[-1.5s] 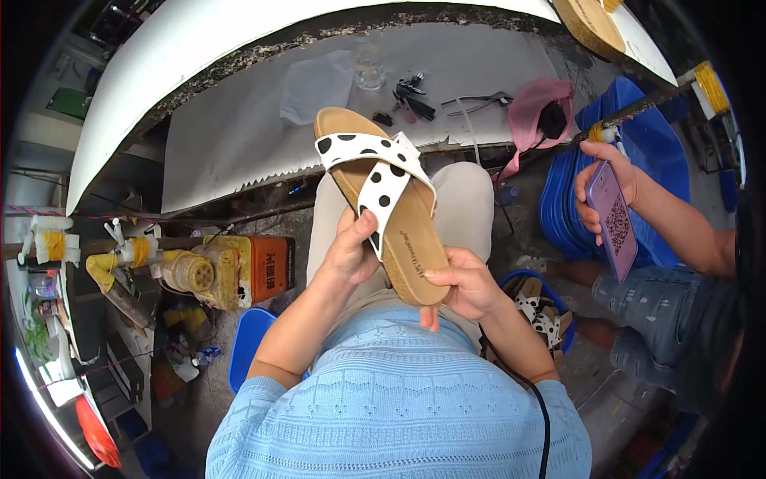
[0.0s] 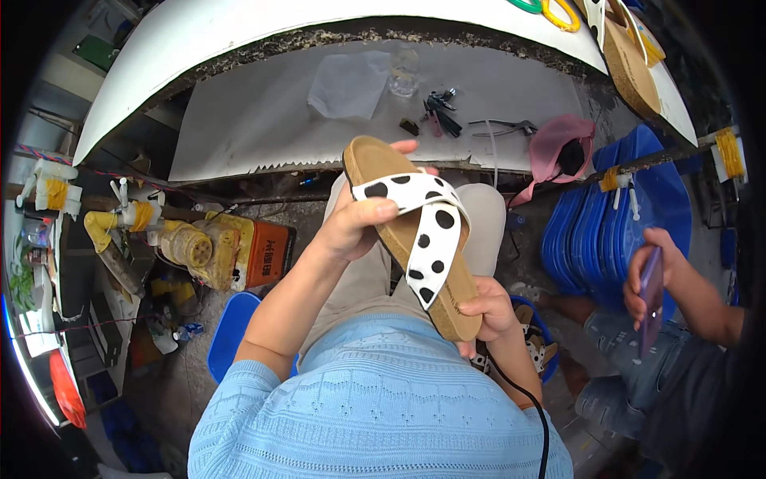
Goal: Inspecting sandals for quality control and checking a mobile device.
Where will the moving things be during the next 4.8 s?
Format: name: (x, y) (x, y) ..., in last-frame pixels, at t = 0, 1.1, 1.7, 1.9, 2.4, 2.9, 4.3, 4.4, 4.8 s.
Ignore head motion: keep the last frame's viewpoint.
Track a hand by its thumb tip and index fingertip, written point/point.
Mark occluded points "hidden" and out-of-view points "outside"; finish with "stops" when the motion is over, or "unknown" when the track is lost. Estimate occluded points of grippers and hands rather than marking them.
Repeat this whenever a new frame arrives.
white polka-dot cross-strap sandal: (413, 234) (425, 204) (453, 229) (464, 231) (498, 259) (504, 270) (506, 286) (508, 292) (590, 370)
left hand: (394, 205)/(415, 147) (454, 248)/(396, 154) (359, 193)/(371, 182) (373, 213)/(400, 204) (423, 233)/(445, 216) (451, 267)/(466, 221) (406, 245)/(427, 241) (409, 246)/(429, 240) (375, 225)/(370, 194)
right hand: (467, 305)/(440, 293) (479, 269)/(491, 231) (519, 231)/(511, 219) (533, 236)/(523, 223) (552, 273)/(543, 257) (545, 286)/(537, 274) (551, 300)/(543, 289) (547, 299)/(544, 289) (587, 394)/(601, 391)

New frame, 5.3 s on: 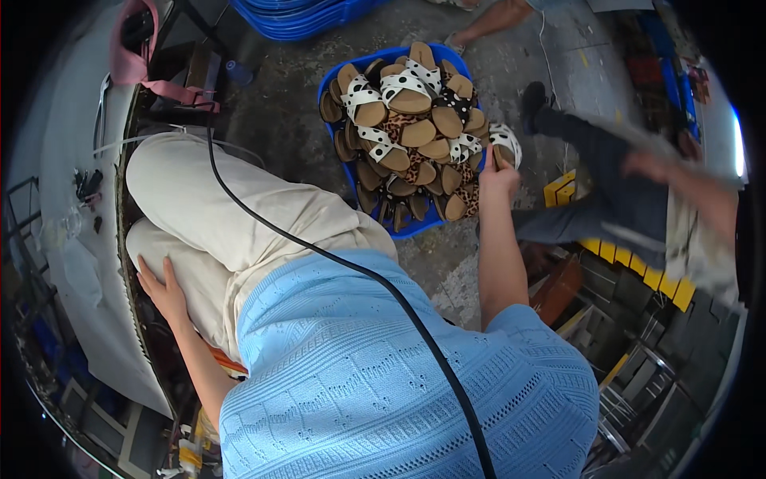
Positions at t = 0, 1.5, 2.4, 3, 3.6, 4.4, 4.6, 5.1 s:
white polka-dot cross-strap sandal: (504, 146) (436, 197) stops
white polka-dot cross-strap sandal: (405, 90) (218, 147) (451, 100) (445, 69) (437, 68) stops
white polka-dot cross-strap sandal: (360, 97) (360, 97) (360, 97) (360, 97) (350, 92) (218, 108) (201, 144) (175, 212)
left hand: (166, 260)/(141, 256) (157, 259)/(145, 245) (192, 263)/(182, 252) (186, 280)/(160, 275) (191, 263)/(165, 255) (145, 214)/(136, 183) (110, 212)/(129, 172) (104, 250)/(120, 205)
right hand: (500, 158)/(500, 153) (385, 153)/(354, 142) (478, 117)/(468, 118) (465, 75)/(457, 79) (368, 94)/(368, 100) (298, 103)/(282, 119) (280, 136)/(261, 152) (243, 190)/(225, 157)

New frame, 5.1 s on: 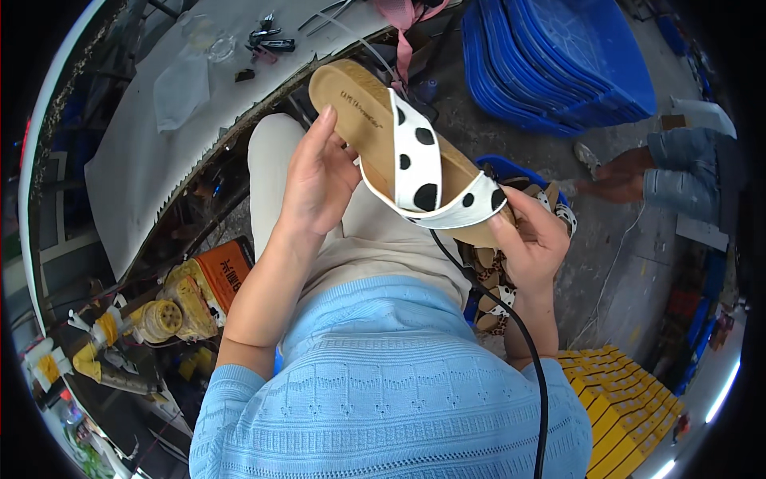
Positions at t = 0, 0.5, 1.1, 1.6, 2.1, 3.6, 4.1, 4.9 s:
white polka-dot cross-strap sandal: (409, 162) (397, 163) (379, 158) (382, 163) (538, 195) (497, 197) hidden hidden
white polka-dot cross-strap sandal: (546, 201) (546, 201) (546, 201) hidden hidden (540, 169) (431, 174) (400, 198)
left hand: (326, 108)/(362, 97) (293, 114)/(348, 97) (286, 132)/(335, 83) (311, 151)/(333, 77) (294, 161)/(270, 135) (283, 152)/(264, 133) (342, 176)/(344, 148) (317, 218)/(314, 181)
right hand: (494, 212)/(501, 183) (476, 225)/(488, 190) (478, 231)/(485, 193) (487, 231)/(493, 196) (562, 214)/(559, 212) (540, 188)/(543, 187) (505, 211)/(517, 201) (502, 191)/(519, 141)

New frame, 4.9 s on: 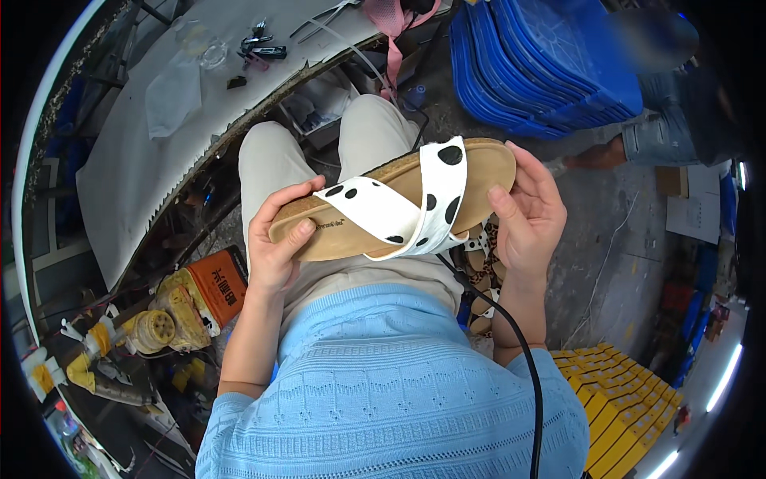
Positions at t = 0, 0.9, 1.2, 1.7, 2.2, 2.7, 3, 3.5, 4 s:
white polka-dot cross-strap sandal: (395, 201) (395, 222) (382, 237) (348, 245) (210, 318) (206, 377) (191, 373) (198, 341) (234, 269)
left hand: (312, 223)/(308, 186) (323, 237)/(314, 196) (295, 230)/(311, 181) (287, 199)/(354, 201) (200, 328)/(203, 294) (197, 390)/(194, 380) (183, 387)/(177, 386) (184, 349)/(177, 341) (145, 260)/(172, 195)
right hand: (495, 192)/(510, 143) (475, 199)/(482, 152) (476, 186)/(467, 157) (427, 163)/(419, 135) (400, 132)/(387, 126) (352, 120)/(343, 122) (344, 133)/(337, 135) (308, 171)/(305, 161) (288, 260)/(274, 240)

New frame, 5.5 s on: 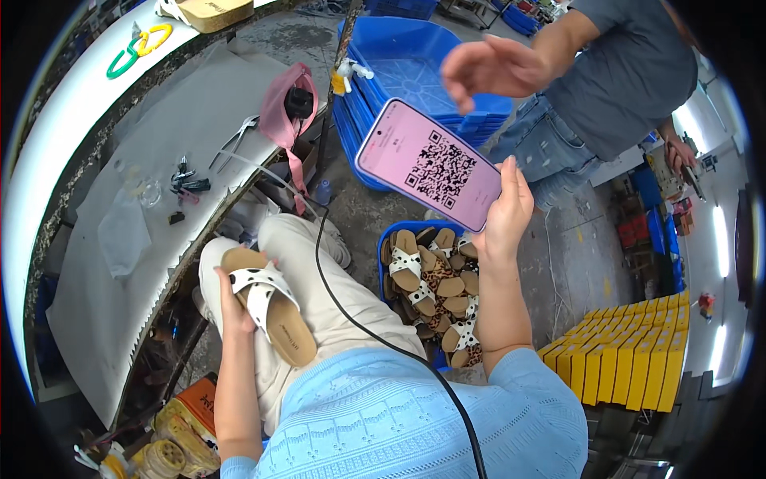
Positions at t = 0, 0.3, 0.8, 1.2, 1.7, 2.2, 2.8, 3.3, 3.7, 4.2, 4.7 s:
white polka-dot cross-strap sandal: (268, 304) (286, 305) stops
smartphone in purple case: (431, 165) (373, 192) (259, 268) (293, 287) (272, 318) (274, 307) (299, 303) (297, 284) (304, 291) (315, 292) (316, 292)
left hand: (219, 265)/(246, 247) (249, 259)/(242, 248) (216, 221)/(260, 176) (249, 195)/(301, 181) (246, 250)/(239, 239) (238, 248)/(235, 240) (315, 145)/(307, 126) (231, 242)/(233, 234) stops
right hand: (514, 160)/(491, 171) (468, 175)/(446, 191) (388, 225)/(370, 242) (375, 227)/(310, 244) (367, 341)/(323, 252) (368, 341)/(324, 252) (385, 341)/(348, 246) (375, 329)/(343, 230) (376, 333)/(346, 234) stops

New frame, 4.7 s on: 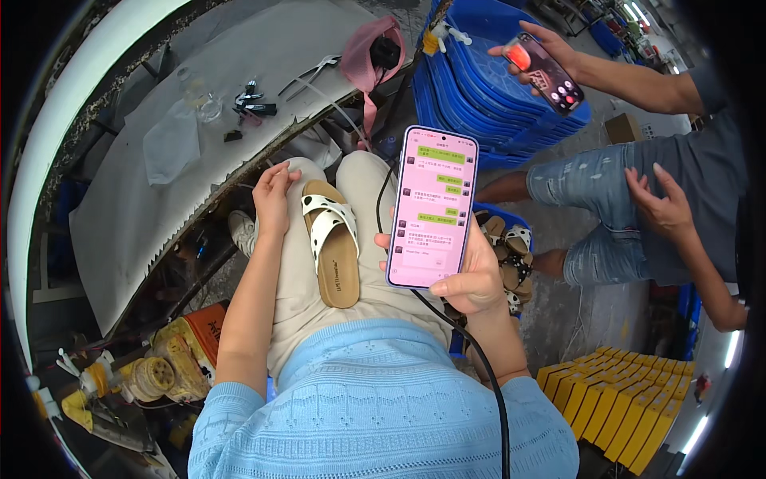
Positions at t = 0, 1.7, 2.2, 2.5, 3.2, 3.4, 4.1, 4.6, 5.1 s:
smartphone in purple case: (432, 208) hidden (426, 208) (424, 210) (423, 213) (421, 214) (422, 204) (412, 208) (428, 223)
left hand: (284, 170)/(289, 163) (284, 169)/(289, 164) (283, 169)/(288, 164) (283, 169)/(288, 164) (283, 170)/(288, 164) (282, 170)/(287, 164) (284, 172)/(288, 166) (295, 174)/(298, 168) (293, 200)/(296, 189)

